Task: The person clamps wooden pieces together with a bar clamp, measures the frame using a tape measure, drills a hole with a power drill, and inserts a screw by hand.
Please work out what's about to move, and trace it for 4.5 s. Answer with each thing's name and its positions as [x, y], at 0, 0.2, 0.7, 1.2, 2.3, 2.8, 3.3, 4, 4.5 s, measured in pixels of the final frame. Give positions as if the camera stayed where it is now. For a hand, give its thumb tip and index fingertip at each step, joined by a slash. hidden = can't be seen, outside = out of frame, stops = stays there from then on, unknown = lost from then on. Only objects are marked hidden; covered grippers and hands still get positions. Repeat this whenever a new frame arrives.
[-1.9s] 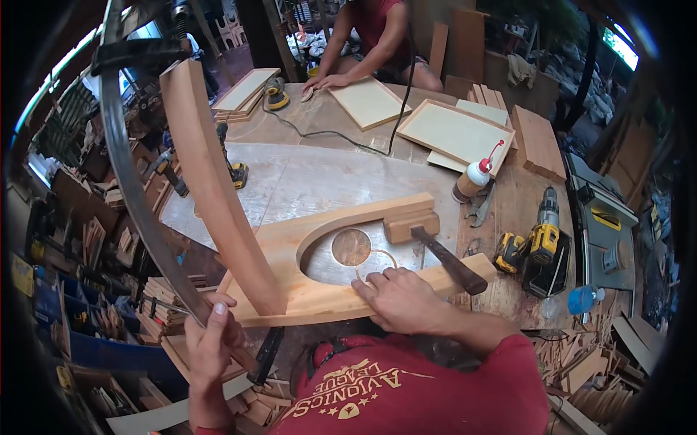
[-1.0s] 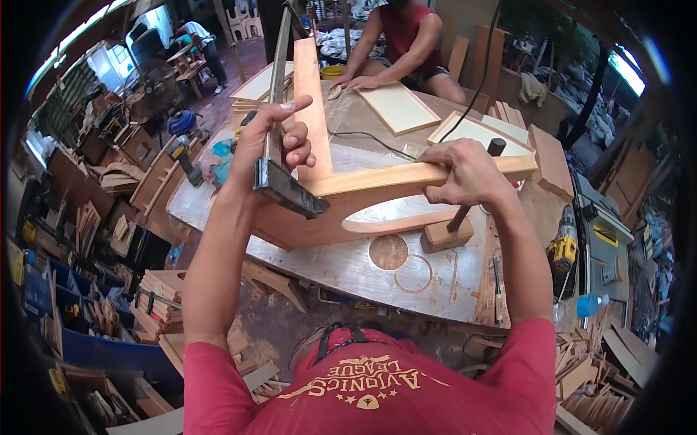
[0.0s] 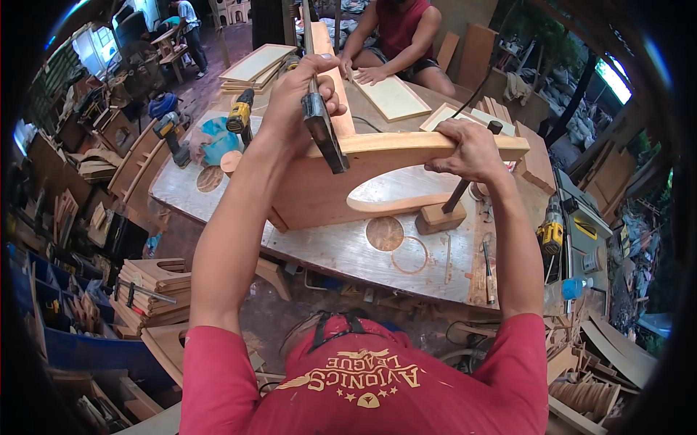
wooden frame with arched cutout and upright plank: [332, 179] [332, 183] [328, 180] [324, 177] [326, 182] [328, 176] [332, 197] [332, 214] [362, 190]
long metal bar clamp: [311, 87] [310, 79] [313, 81] [327, 79] [321, 83] [317, 79] [342, 120] [348, 133] [321, 131]
left hand: [324, 56]/[337, 64] [324, 55]/[336, 63] [325, 52]/[333, 63] [277, 62]/[293, 80] [279, 140]/[283, 133] [279, 142]/[283, 136] [284, 224]/[285, 188] [274, 222]/[267, 180] [274, 184]/[277, 168]
right hand: [435, 166]/[438, 137] [430, 166]/[439, 134] [429, 165]/[437, 134] [432, 172]/[437, 136] [431, 170]/[436, 132] [432, 170]/[440, 138] [441, 203]/[448, 175] [442, 217]/[451, 194] [442, 199]/[451, 173]

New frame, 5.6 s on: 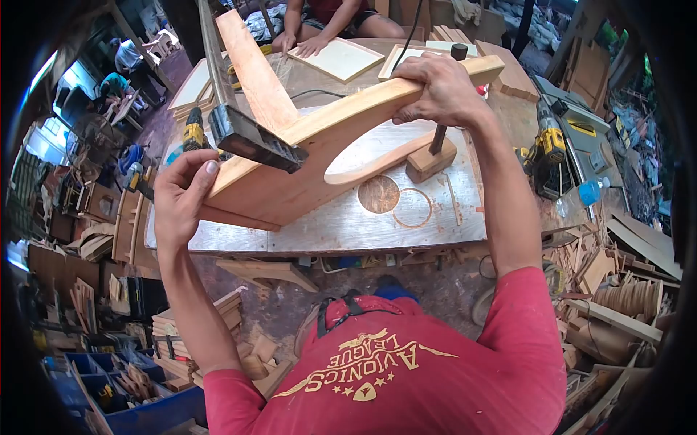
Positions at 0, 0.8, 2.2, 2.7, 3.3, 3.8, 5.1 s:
wooden frame with arched cutout and upright plank: [310, 147] [312, 144] [326, 157] [340, 233] [353, 251] [344, 209] [311, 206]
long metal bar clamp: [223, 87] [219, 82] [230, 100] [246, 167] [289, 354] [205, 338] [243, 309]
left hand: [212, 165]/[216, 158] [210, 160]/[215, 154] [205, 178]/[221, 177] [219, 38]/[202, 34] [381, 329]/[323, 306] [362, 302]/[341, 287] [343, 282]/[344, 264]
right hand: [401, 121]/[398, 79] [400, 114]/[393, 75] [413, 136]/[414, 104] [457, 199]/[454, 179] [447, 250]/[436, 233] [423, 246]/[416, 218] unknown

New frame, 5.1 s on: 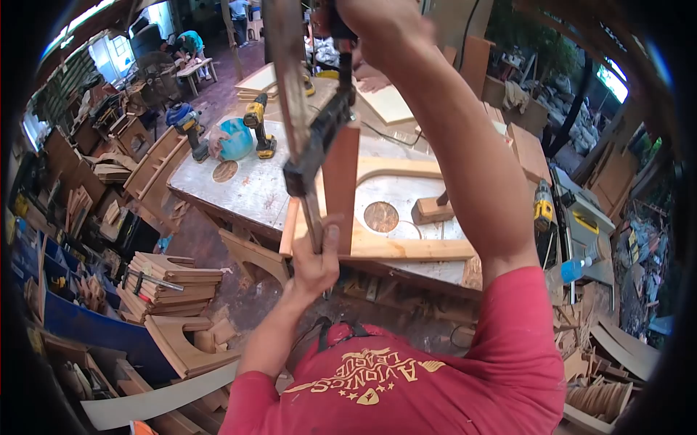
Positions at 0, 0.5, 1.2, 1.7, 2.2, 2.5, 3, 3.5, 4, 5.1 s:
long metal bar clamp: [300, 141] [289, 136] [280, 132] [268, 177] stops

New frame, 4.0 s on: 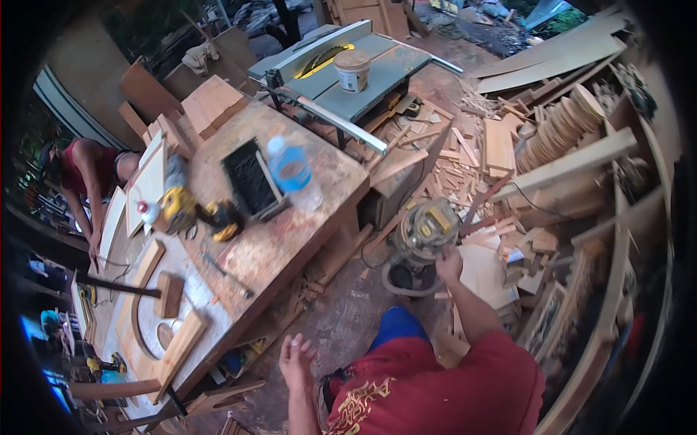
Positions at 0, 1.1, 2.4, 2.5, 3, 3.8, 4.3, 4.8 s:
yellow and black tape measure: hidden hidden outside outside [195, 410] [108, 351] [119, 374] [136, 410]
left hand: [292, 342]/[288, 336] [285, 268]/[290, 274] outside/[253, 433] outside [184, 412]/[195, 402] [103, 379]/[103, 369] [122, 378]/[121, 368] [135, 404]/[140, 403]
right hand: [439, 255]/[444, 249] [408, 113]/[413, 102] outside/[250, 424] outside/[247, 426] [188, 394]/[189, 390] [100, 340]/[102, 335] [114, 331]/[125, 337] [179, 324]/[183, 336]

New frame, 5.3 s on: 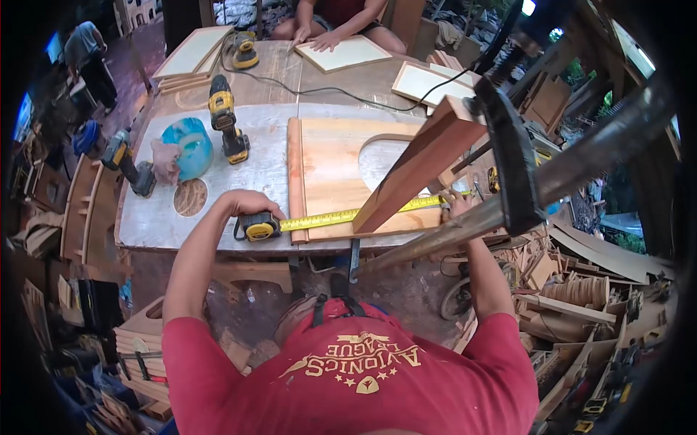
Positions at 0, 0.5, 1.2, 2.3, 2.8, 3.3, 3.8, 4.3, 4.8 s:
left hand: [279, 216]/[281, 222] [280, 213]/[279, 218] [276, 207]/[277, 212] [269, 219]/[270, 218] [269, 219]/[263, 217] stops
right hand: [446, 213]/[444, 194] [446, 217]/[439, 204] [442, 222]/[443, 211] [440, 217]/[439, 208] [438, 218]/[440, 208] [436, 221]/[439, 208] [437, 220]/[441, 208] [436, 221]/[439, 208] [432, 223]/[439, 209]

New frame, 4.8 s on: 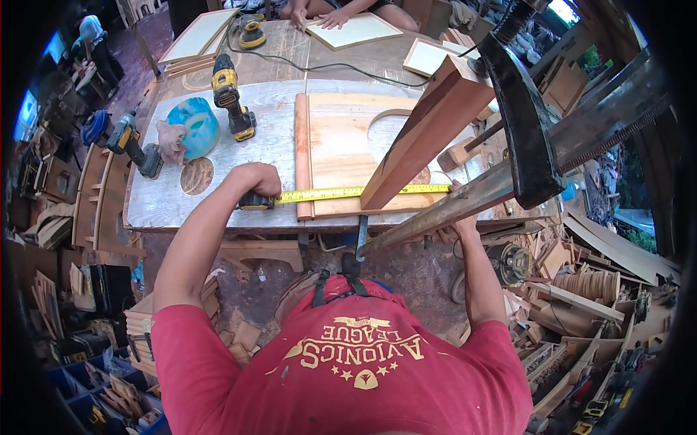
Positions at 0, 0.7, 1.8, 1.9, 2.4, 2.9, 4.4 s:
yellow and black tape measure: [256, 200] [256, 200] [255, 200] [255, 200] [255, 201] [253, 202] [226, 188]
left hand: [273, 193]/[270, 194] [274, 194]/[266, 193] [272, 194]/[274, 195] [271, 194]/[273, 195] [272, 194]/[274, 196] [280, 201]/[277, 197] [236, 187]/[211, 172]
right hand: [444, 202]/[451, 187] [444, 204]/[450, 189] [444, 203]/[455, 181] [444, 203]/[454, 182] [445, 202]/[453, 189] [447, 197]/[452, 189] [399, 260]/[406, 241]

